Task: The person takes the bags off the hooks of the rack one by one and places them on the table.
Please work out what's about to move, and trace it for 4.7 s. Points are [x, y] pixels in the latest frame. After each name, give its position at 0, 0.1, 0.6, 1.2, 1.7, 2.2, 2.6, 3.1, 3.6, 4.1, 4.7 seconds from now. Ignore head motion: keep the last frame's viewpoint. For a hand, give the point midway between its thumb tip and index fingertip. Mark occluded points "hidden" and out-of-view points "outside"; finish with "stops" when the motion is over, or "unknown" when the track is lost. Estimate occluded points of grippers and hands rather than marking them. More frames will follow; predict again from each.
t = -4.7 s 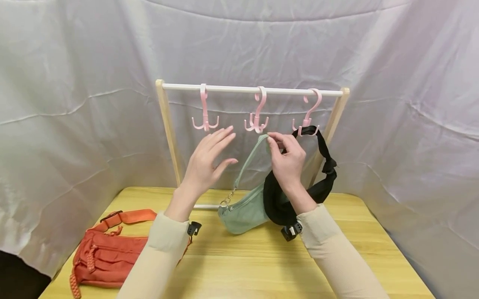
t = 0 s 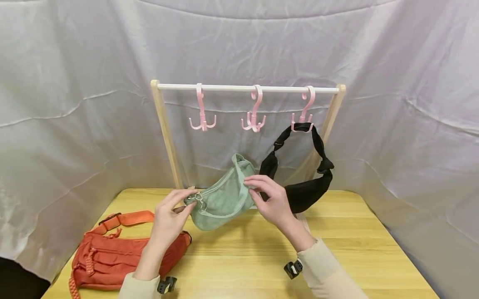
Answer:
mint green shoulder bag: [225, 199] [226, 199] [232, 201] [237, 207] [235, 214] [237, 220] [237, 223] [236, 231] [236, 239] stops
left hand: [198, 198] [198, 198] [200, 200] [204, 205] [201, 208] [201, 210] [202, 208] [199, 206] [202, 207] [205, 208] [206, 208]
right hand: [249, 186] [253, 188] [268, 181] [268, 173] [263, 173] [264, 179] [264, 189] [267, 205] [268, 211] [266, 213] [263, 211]

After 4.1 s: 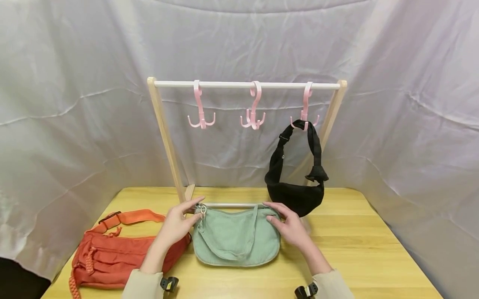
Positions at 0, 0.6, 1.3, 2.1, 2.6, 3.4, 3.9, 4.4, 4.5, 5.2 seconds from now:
mint green shoulder bag: [237, 238] [237, 233] [236, 236] [237, 238] [237, 240] [236, 248] stops
left hand: [205, 207] [206, 206] [203, 212] [204, 214] [203, 214] [206, 206] [208, 198] [212, 189] [214, 188] [233, 178]
right hand: [266, 211] [263, 209] [261, 213] [262, 216] [262, 217] [264, 208] [267, 201] [271, 194] [273, 192] [289, 185]

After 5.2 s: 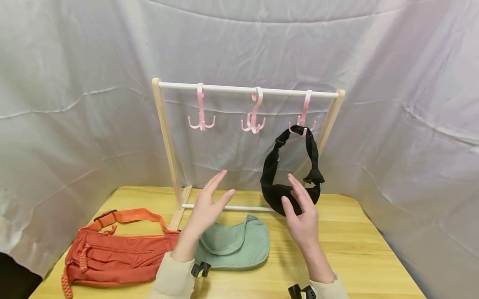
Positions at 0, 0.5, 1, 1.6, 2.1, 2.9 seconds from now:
left hand: [232, 180] [244, 171] [252, 163] [264, 152] [274, 143] [279, 136]
right hand: [287, 188] [299, 180] [309, 165] [311, 144] [313, 131] [311, 106]

